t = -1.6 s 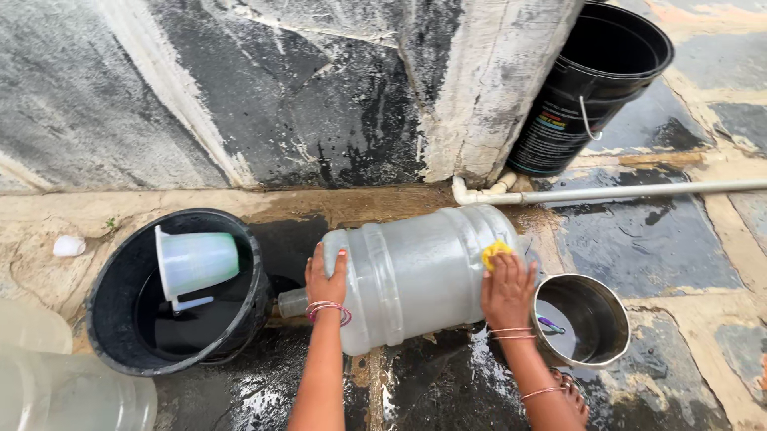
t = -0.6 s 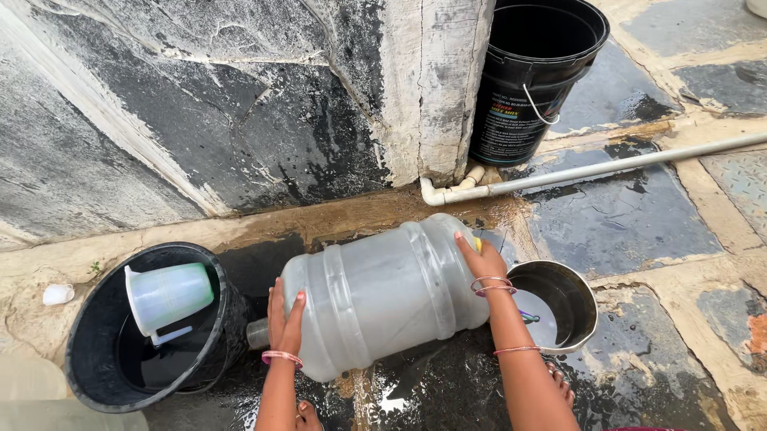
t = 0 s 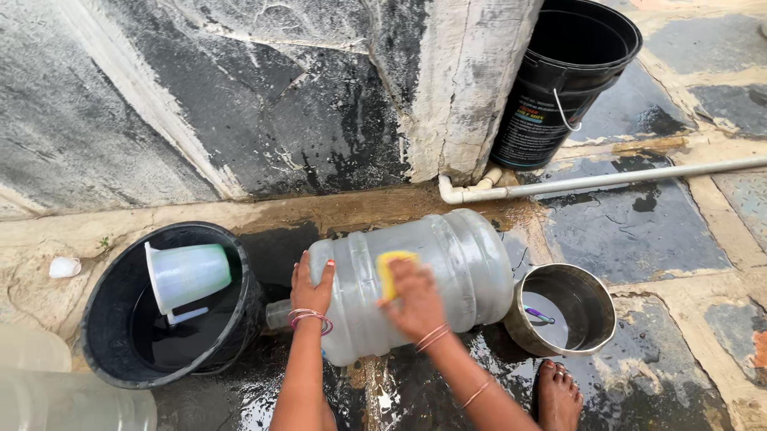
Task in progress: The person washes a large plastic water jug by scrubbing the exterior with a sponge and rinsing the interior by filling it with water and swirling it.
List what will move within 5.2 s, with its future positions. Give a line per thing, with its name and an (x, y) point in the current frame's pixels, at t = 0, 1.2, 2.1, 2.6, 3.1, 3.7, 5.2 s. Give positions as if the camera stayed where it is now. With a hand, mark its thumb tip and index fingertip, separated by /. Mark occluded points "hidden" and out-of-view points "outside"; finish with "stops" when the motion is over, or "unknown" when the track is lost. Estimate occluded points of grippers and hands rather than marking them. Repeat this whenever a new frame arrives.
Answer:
large translucent plastic water jug with blue lettering: (401, 285) (404, 279) (397, 275) (396, 287) (396, 283) (398, 276) (399, 259)
yellow sponge: (394, 271) (430, 250) (475, 239) (499, 233) (439, 255) (396, 220) (377, 280)
left hand: (333, 264)/(304, 251) (333, 258)/(310, 244) (303, 294)/(298, 283) (331, 272)/(305, 257) (327, 263)/(304, 247) (332, 260)/(309, 243) (347, 276)/(295, 276)
right hand: (377, 302)/(390, 270) (427, 281)/(437, 250) (508, 256)/(506, 252) (467, 238)/(491, 222) (435, 277)/(450, 246) (393, 240)/(404, 216) (370, 306)/(370, 274)

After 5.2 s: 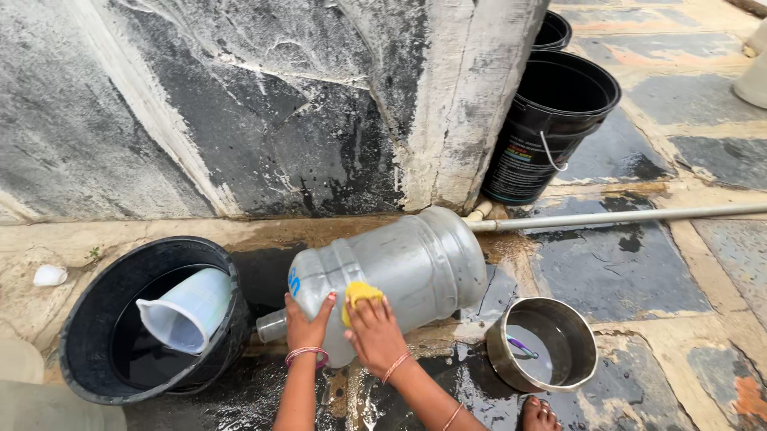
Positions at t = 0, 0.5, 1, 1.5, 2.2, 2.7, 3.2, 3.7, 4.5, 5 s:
large translucent plastic water jug with blue lettering: (386, 281) (389, 285) (390, 311) (387, 314) (381, 313) (390, 313) (387, 315) (397, 290) (352, 316) (362, 340)
yellow sponge: (361, 298) (399, 278) (434, 259) (395, 294) (456, 275) (430, 304) (492, 408) stops
left hand: (335, 296)/(283, 295) (330, 300)/(289, 290) (323, 294)/(290, 280) (323, 293)/(290, 278) (323, 292)/(291, 278) (323, 289)/(293, 273) (261, 324)/(260, 359) (267, 280)/(265, 280) (172, 287)/(162, 257) (224, 297)/(209, 268)
right hand: (355, 326)/(356, 295) (497, 259)/(492, 264) (406, 277)/(421, 257) (407, 301)/(398, 284) (462, 290)/(463, 268) (444, 323)/(439, 307) (494, 313)/(506, 318) (525, 243)/(501, 260) (503, 288)/(481, 281) (488, 310)/(477, 306)

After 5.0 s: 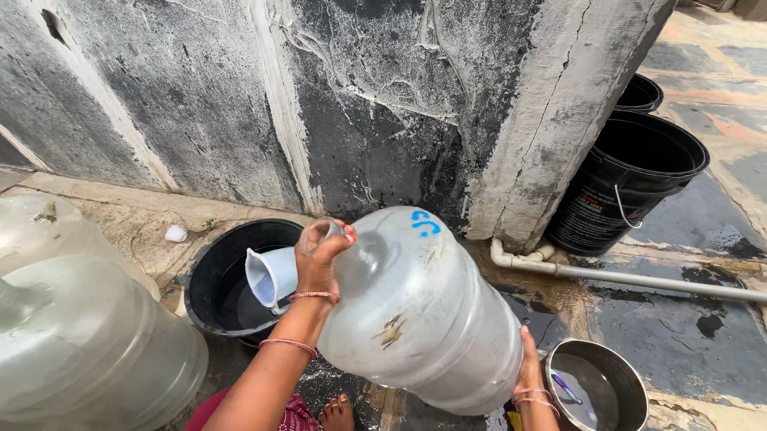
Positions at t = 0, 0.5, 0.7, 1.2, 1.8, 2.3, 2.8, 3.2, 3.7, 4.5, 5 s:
large translucent plastic water jug with blue lettering: (419, 309) (438, 276) (420, 303) (421, 318) (422, 303) (439, 285) (470, 270) (427, 304) (424, 312) (428, 298) (417, 323)
left hand: (347, 236)/(339, 218) (342, 231)/(336, 209) (338, 226)/(330, 213) (359, 235)/(352, 222) (393, 264)/(386, 231) (318, 316)/(315, 269) (238, 340)/(254, 301) (358, 281)/(363, 243) (331, 225)/(331, 212) (331, 268)/(328, 237) (339, 254)/(334, 238)
right hand: (529, 320)/(519, 321) (552, 315)/(541, 301) (532, 321)/(515, 319) (527, 341)/(494, 336) (518, 332)/(495, 327) (569, 309)/(548, 288) (619, 294)/(588, 271) (553, 337)/(516, 326) (528, 321)/(519, 322) (539, 320)/(524, 311) (520, 339)/(504, 336)

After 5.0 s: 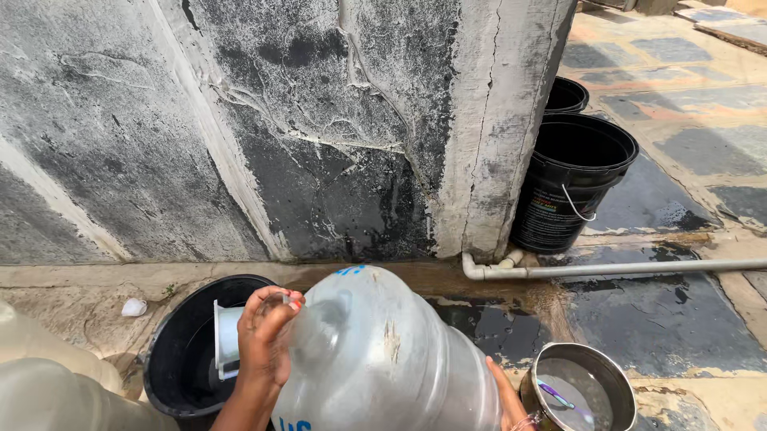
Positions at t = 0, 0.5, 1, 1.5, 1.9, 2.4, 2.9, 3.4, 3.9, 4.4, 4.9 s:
large translucent plastic water jug with blue lettering: (389, 357) (378, 350) (425, 218) (483, 334) (489, 262) (461, 269) (459, 267) (466, 249) (453, 306) (473, 240) (455, 343)
left hand: (290, 306)/(282, 291) (259, 290)/(260, 281) (259, 286)/(282, 289) (314, 305)/(318, 323) (286, 276)/(293, 280) (243, 277)/(268, 287) (251, 276)/(260, 274) (247, 271)/(256, 270) (269, 285)/(274, 296) (220, 274)/(237, 280) (294, 315)/(289, 324)
right hand: (496, 348)/(483, 347) (493, 332)/(478, 336) (647, 246)/(630, 166) (641, 287)/(662, 288) (737, 305)/(723, 240) (711, 270)/(658, 245) (642, 282)/(633, 247) (705, 258)/(670, 231) (616, 262)/(621, 267) (757, 263)/(697, 218) (572, 287)/(595, 295)

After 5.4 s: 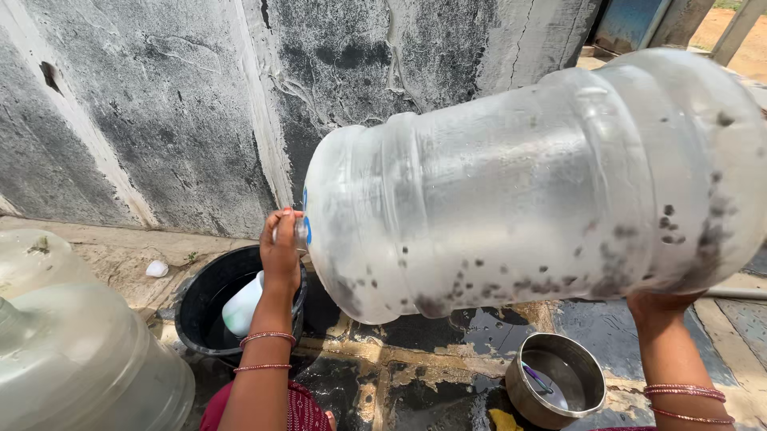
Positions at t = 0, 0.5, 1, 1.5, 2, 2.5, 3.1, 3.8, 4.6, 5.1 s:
large translucent plastic water jug with blue lettering: (521, 198) (460, 324) (516, 194) (459, 324) (508, 197) (463, 292) (529, 194) (462, 289) (467, 274) (487, 203)
left hand: (287, 214)/(292, 216) (328, 265)/(317, 287) (281, 212)/(281, 211) (324, 261)/(321, 291) (278, 208)/(277, 208) (322, 244)/(320, 281) (270, 216)/(271, 212) (326, 244)/(323, 260) (326, 237)/(321, 258) (304, 218)/(298, 205)
right hand: (704, 224)/(662, 199) (554, 269)/(573, 289) (664, 218)/(620, 196) (549, 270)/(553, 287) (674, 217)/(610, 196) (581, 247)/(578, 262) (694, 221)/(648, 198) (568, 257)/(581, 273) (624, 236)/(594, 233) (706, 221)/(660, 182)

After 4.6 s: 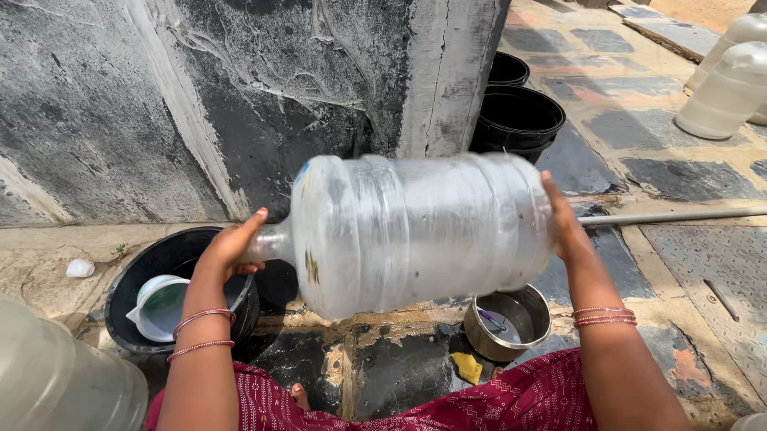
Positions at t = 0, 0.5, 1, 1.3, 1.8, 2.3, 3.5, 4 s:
large translucent plastic water jug with blue lettering: (417, 233) (427, 156) (415, 198) (416, 270) (446, 148) (414, 287) (419, 255) (445, 162)
left hand: (262, 212)/(262, 236) (227, 193)/(218, 179) (235, 194)/(259, 215) (277, 240)/(267, 256) (199, 179)/(196, 185) (275, 254)/(262, 275) (269, 235)/(269, 254) (206, 205)/(221, 200)
right hand: (563, 178)/(536, 178) (637, 153)/(595, 119) (567, 166)/(563, 161) (505, 213)/(528, 228) (591, 160)/(564, 140) (489, 227)/(519, 244) (516, 202)/(531, 216) (613, 166)/(569, 149)

